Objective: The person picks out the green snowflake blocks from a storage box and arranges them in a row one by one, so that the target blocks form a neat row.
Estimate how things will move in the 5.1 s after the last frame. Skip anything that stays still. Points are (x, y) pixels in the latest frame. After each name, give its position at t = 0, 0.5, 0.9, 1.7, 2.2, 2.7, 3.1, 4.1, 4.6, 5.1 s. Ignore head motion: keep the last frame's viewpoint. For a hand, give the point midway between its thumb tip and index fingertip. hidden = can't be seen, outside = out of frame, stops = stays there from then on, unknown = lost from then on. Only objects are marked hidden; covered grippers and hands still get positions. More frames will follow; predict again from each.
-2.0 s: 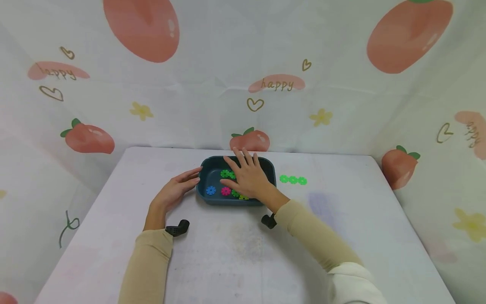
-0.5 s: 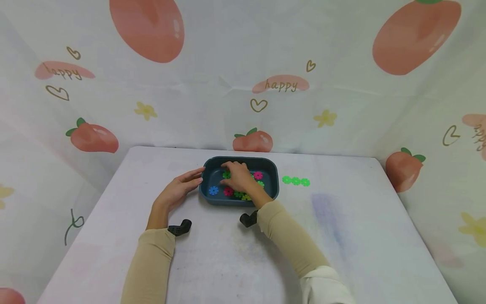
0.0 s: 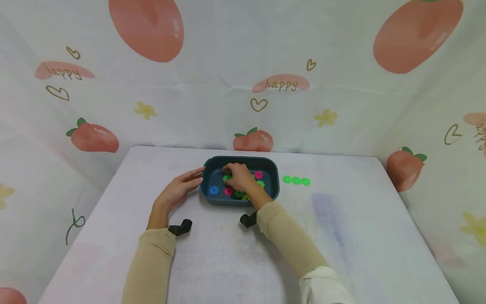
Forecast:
green snowflake block: (227, 177) (227, 179) (227, 177) (235, 168) (243, 167) (250, 165) (261, 164) (288, 170) (302, 173) (312, 177)
right hand: (221, 176) (221, 178) (220, 177) (231, 167) (239, 165) (247, 163) (259, 160) (287, 167) (301, 171) (312, 174)

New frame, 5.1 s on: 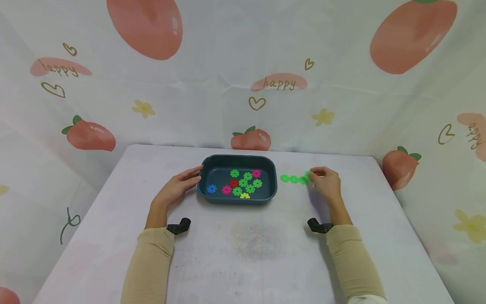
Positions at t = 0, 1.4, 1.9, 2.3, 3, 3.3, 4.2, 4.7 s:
right hand: (309, 173) (317, 170) (309, 159) (297, 156) (272, 162) (262, 163) (241, 167) (232, 169)

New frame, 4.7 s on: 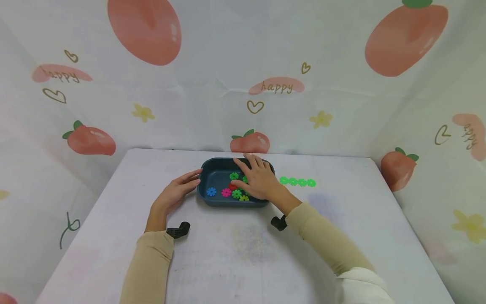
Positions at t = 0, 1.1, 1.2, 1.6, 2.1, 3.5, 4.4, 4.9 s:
green snowflake block: (234, 177) (234, 177) (234, 177) (234, 176) (232, 177) (230, 168) (245, 164) (253, 164)
right hand: (231, 171) (226, 171) (227, 171) (228, 173) (228, 176) (225, 168) (241, 161) (252, 162)

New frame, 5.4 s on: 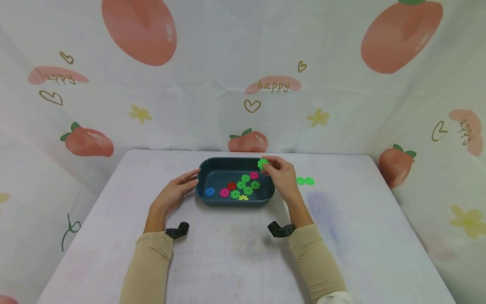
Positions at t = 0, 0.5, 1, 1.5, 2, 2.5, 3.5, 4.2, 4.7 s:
green snowflake block: (263, 164) (279, 168) (293, 170) (305, 174) (317, 177) (319, 181) hidden hidden hidden
right hand: (260, 161) (276, 165) (292, 167) (303, 172) (318, 175) (321, 179) (319, 175) (308, 163) (294, 163)

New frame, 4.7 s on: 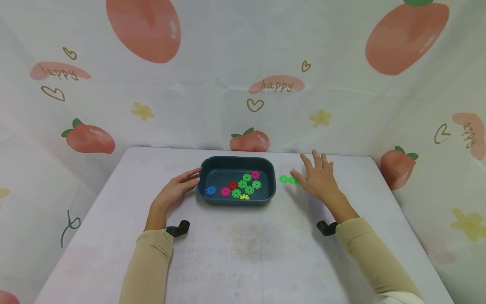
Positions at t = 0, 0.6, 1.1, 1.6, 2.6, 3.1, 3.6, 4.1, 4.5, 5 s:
green snowflake block: (236, 193) (236, 193) (236, 193) (236, 193) (236, 193) (236, 193) (236, 193) (236, 191) (237, 182) (247, 174)
right hand: (296, 163) (277, 165) (262, 169) unknown

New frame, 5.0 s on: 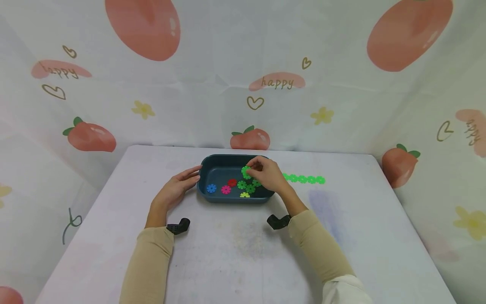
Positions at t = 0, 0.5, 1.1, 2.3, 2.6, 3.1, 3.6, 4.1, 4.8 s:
green snowflake block: (247, 172) (260, 166) (278, 164) (314, 169) (323, 172) (331, 178) (330, 180) (329, 182) hidden
right hand: (245, 170) (258, 164) (277, 162) (316, 168) (325, 170) (335, 177) (334, 179) (333, 174) (315, 156)

